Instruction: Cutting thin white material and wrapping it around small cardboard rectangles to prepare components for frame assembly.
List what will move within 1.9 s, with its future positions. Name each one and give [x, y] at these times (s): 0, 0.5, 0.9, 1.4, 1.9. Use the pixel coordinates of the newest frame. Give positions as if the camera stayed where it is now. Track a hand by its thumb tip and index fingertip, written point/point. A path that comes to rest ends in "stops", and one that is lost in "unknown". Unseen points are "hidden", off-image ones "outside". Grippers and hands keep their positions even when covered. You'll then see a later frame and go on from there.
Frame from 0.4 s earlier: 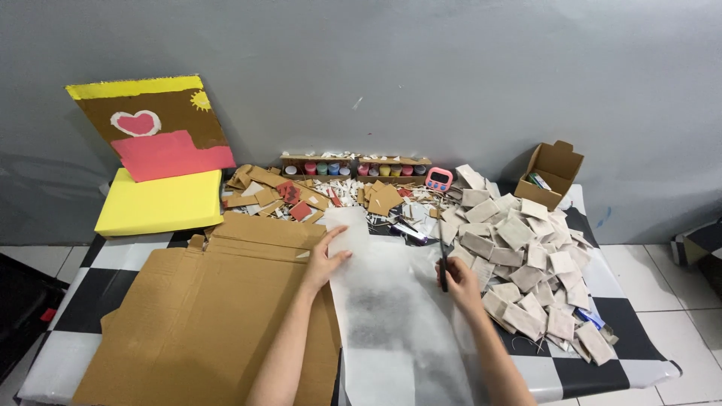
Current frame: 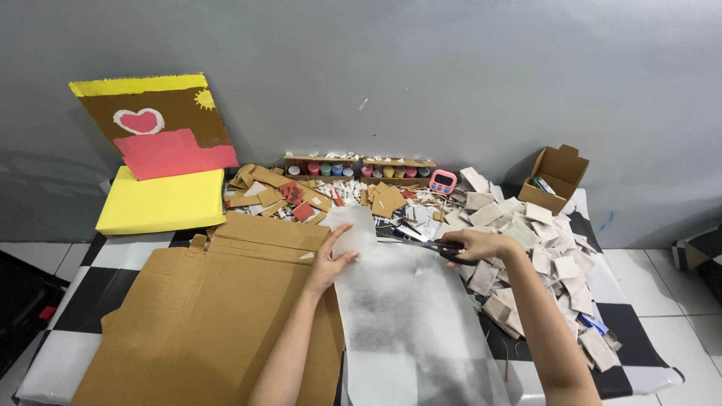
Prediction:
black-handled scissors: [426, 245] [402, 242] [398, 241] [396, 243] [388, 243]
right hand: [446, 267]/[439, 249] [421, 257]/[413, 245] [413, 255]/[409, 247] [410, 255]/[410, 249] [405, 255]/[402, 249]

